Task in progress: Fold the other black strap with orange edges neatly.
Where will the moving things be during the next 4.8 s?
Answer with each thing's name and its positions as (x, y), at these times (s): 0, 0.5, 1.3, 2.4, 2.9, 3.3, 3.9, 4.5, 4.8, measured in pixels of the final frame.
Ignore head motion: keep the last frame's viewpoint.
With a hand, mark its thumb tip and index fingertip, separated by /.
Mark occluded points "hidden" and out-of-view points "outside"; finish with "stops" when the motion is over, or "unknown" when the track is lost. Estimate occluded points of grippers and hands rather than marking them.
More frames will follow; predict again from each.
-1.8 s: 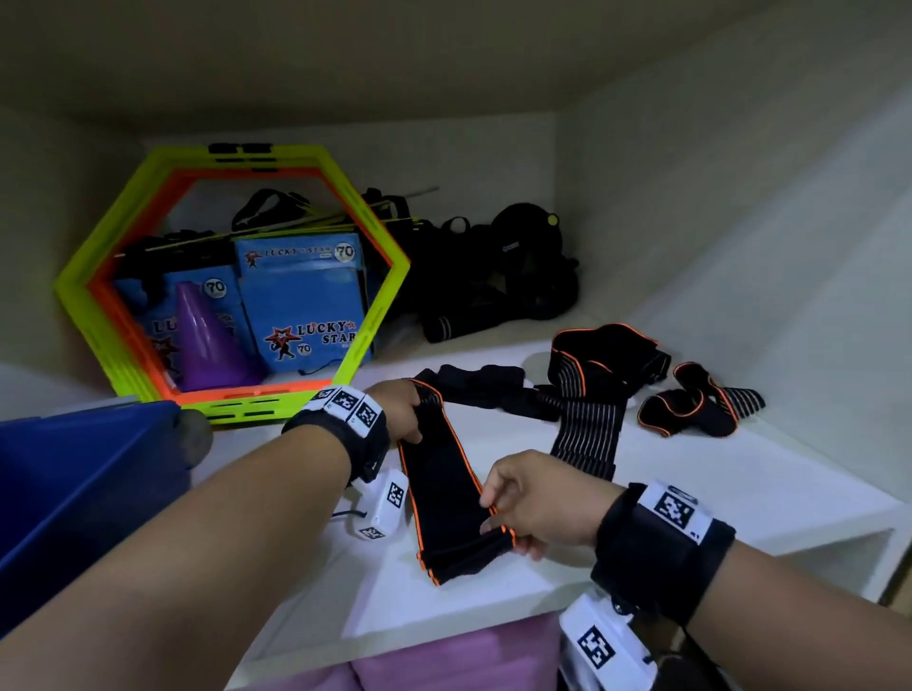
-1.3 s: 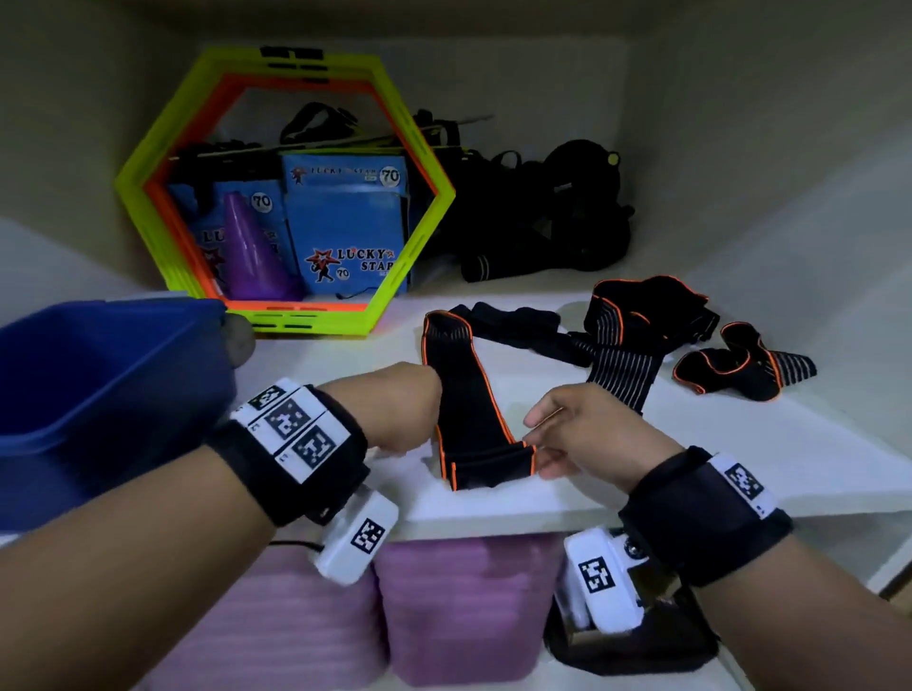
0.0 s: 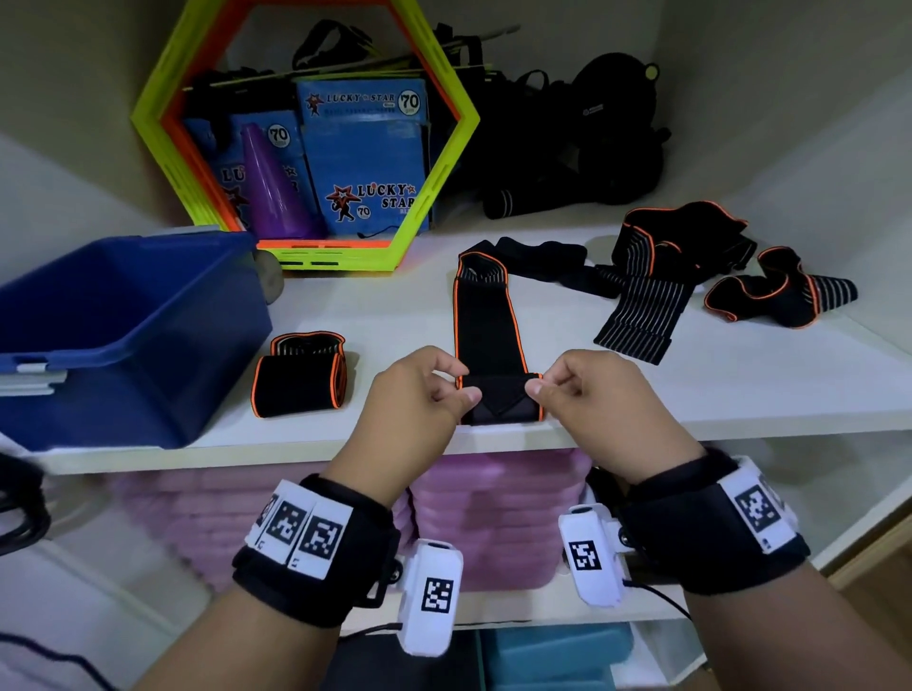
left hand: (475, 386)/(466, 374) (478, 394)/(472, 384) (464, 398)/(459, 377) (465, 384)/(485, 381) (474, 382)/(466, 349) (476, 367)/(468, 369) (476, 372)/(462, 358) (479, 371)/(483, 378) (475, 388)/(473, 363)
right hand: (528, 381)/(545, 401) (522, 386)/(524, 383) (529, 381)/(569, 419) (532, 380)/(528, 390) (538, 385)/(540, 358) (542, 376)/(553, 372) (536, 377)/(533, 360) (511, 411)/(527, 359) (519, 387)/(537, 391)

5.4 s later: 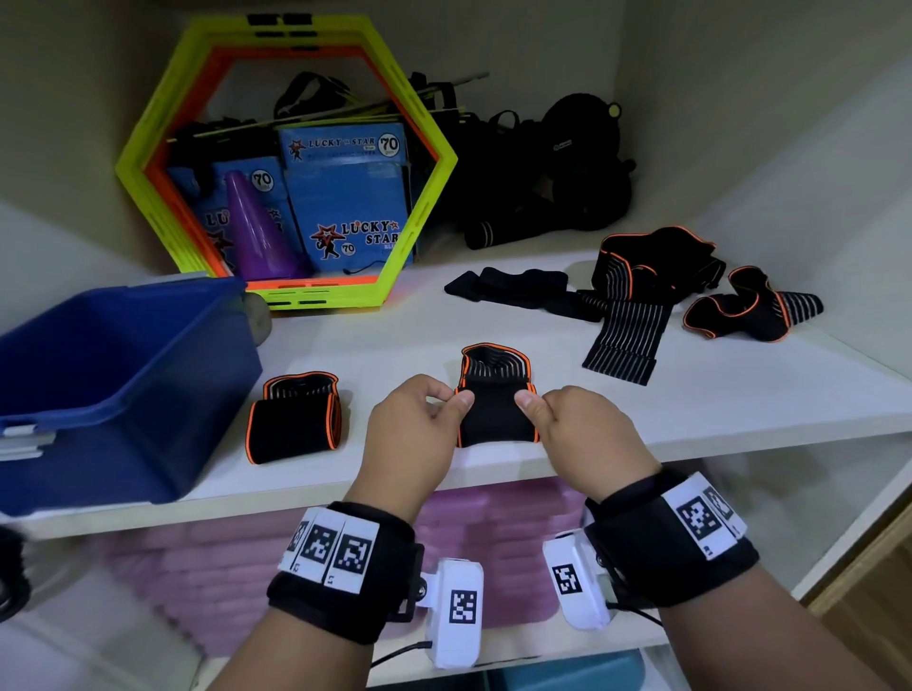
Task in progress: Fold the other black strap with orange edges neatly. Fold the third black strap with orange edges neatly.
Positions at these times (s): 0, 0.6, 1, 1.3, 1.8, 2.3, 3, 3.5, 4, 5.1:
black strap with orange edges: (496, 398) (464, 398) (397, 396) (393, 389) hidden hidden hidden hidden hidden (416, 393)
black strap with orange edges: (657, 265) (657, 265) (657, 265) (657, 265) (657, 265) (666, 262) (721, 161) (784, 263) (709, 254) (527, 366)
black strap with orange edges: (750, 309) (750, 309) (750, 309) (750, 309) (750, 309) (772, 296) (793, 211) outside (818, 232) (580, 336)
left hand: (465, 388)/(457, 404) (434, 400)/(425, 387) (385, 444)/(364, 398) (396, 424)/(383, 383) (613, 268)/(599, 280) (644, 289)/(639, 295) (750, 19)/(763, 34) outside (711, 51)/(729, 60) (543, 128)/(522, 123)
right hand: (522, 387)/(552, 440) (498, 405)/(495, 393) (430, 415)/(426, 398) (461, 398)/(466, 390) (729, 318)/(733, 330) (795, 311)/(813, 315) (875, 88)/(850, 73) outside (787, 120)/(770, 40) (537, 160)/(583, 154)

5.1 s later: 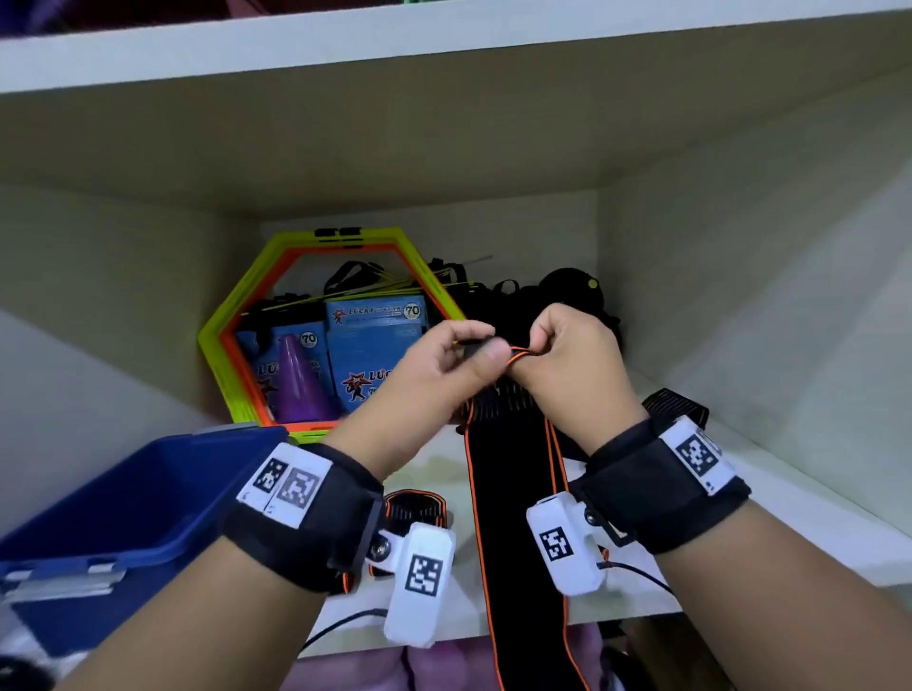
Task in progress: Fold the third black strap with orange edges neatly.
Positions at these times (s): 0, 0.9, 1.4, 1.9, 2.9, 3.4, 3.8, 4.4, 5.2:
black strap with orange edges: (516, 513) (543, 498) (558, 494) (524, 467) (533, 530) (544, 519) (546, 516) (538, 511) (537, 513)
black strap with orange edges: (549, 492) (569, 505) (571, 500) (531, 470) (537, 529) (548, 518) (550, 515) (542, 510) (538, 514)
black striped strap: (673, 410) (673, 410) (673, 410) (673, 410) (645, 435) (648, 436) (648, 452) stops
left hand: (506, 350)/(498, 336) (487, 355)/(481, 359) (546, 479)/(546, 418) (498, 403)/(494, 357) (532, 500)/(515, 484) (532, 494)/(536, 487) (506, 477)/(509, 485) (502, 480)/(505, 488) (503, 545)/(515, 524)
right hand: (510, 357)/(540, 356) (556, 421)/(569, 411) (568, 434)/(569, 398) (552, 539)/(551, 504) (602, 497)/(589, 501) (642, 484)/(641, 488) (569, 466)/(565, 470) (574, 486)/(556, 485) (592, 534)/(571, 522)

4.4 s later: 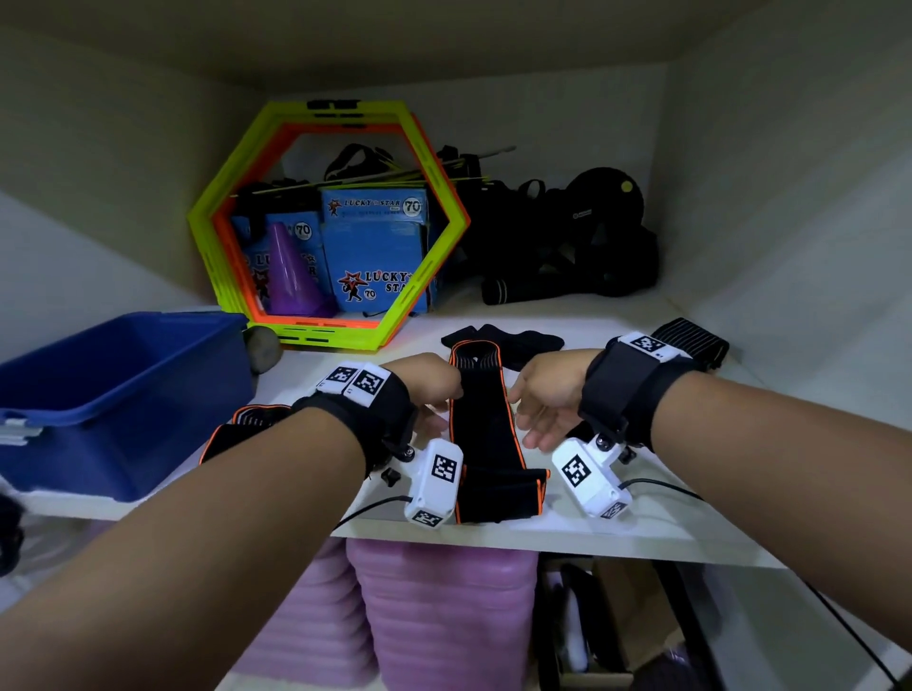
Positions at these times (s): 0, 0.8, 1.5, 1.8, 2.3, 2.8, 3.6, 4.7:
black strap with orange edges: (487, 432) (472, 434) (457, 444) (458, 443) (458, 439) (459, 435) (457, 433) (465, 440)
black strap with orange edges: (490, 432) (472, 434) (457, 444) (458, 443) (458, 439) (459, 435) (457, 433) (465, 440)
left hand: (453, 395)/(458, 404) (429, 460)/(448, 441) (438, 513)/(420, 537) (430, 490)/(411, 528) (436, 477)/(398, 524) (435, 475)/(404, 507) (421, 515)/(440, 468) (444, 477)/(449, 477)
right hand: (531, 412)/(515, 408) (528, 464)/(511, 448) (494, 522)/(487, 493) (487, 497)/(496, 469) (486, 487)/(502, 500) (478, 484)/(505, 467) (471, 528)/(481, 475) (491, 475)/(489, 476)

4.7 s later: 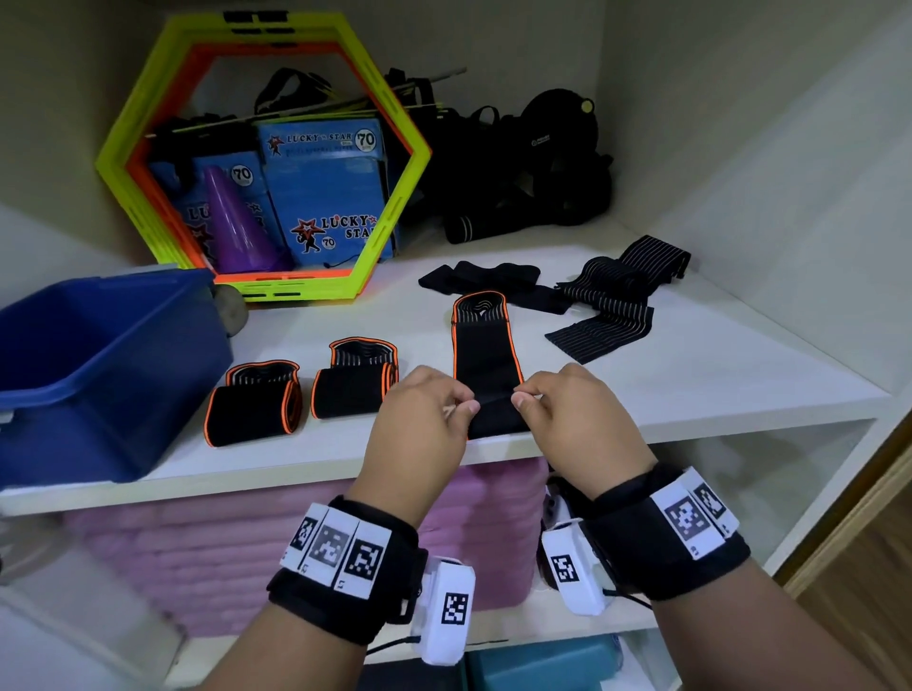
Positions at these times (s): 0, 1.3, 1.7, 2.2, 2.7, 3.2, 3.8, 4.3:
black strap with orange edges: (486, 365) (492, 369) (493, 368) (491, 367) (492, 371) (492, 385) (493, 378) (493, 376)
black strap with orange edges: (486, 365) (492, 369) (493, 368) (491, 367) (492, 371) (492, 385) (493, 378) (493, 376)
left hand: (471, 402)/(475, 401) (466, 382)/(454, 380) (470, 380)/(460, 393) (469, 390)/(478, 380) (477, 424)/(463, 370) (463, 378)/(451, 377) (464, 377)/(457, 371) (466, 382)/(469, 370)
right hand: (517, 393)/(512, 396) (531, 390)/(541, 379) (531, 391)/(527, 373) (530, 390)/(514, 371) (519, 424)/(516, 378) (522, 386)/(536, 376) (516, 386)/(522, 353) (516, 383)/(502, 358)

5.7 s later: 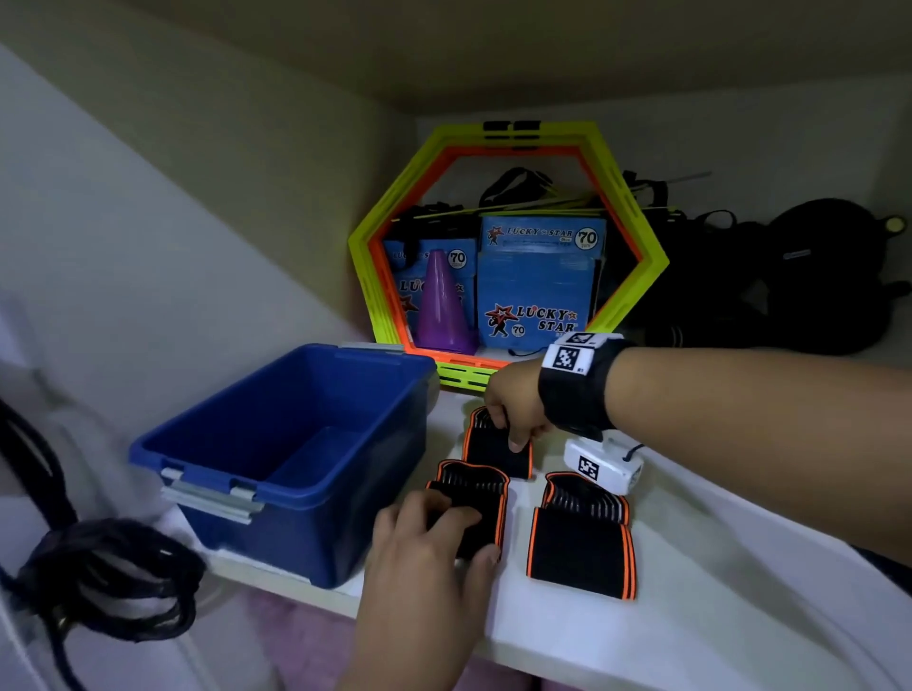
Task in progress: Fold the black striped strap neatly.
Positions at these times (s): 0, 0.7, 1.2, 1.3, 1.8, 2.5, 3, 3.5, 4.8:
left hand: (494, 566)/(481, 530) (506, 543)/(487, 533) (858, 502)/(838, 499) (909, 534)/(893, 518) outside outside (835, 366)/(877, 378) (823, 296)/(856, 309) outside
right hand: (510, 442)/(506, 420) (548, 424)/(553, 408) outside outside outside outside outside outside outside

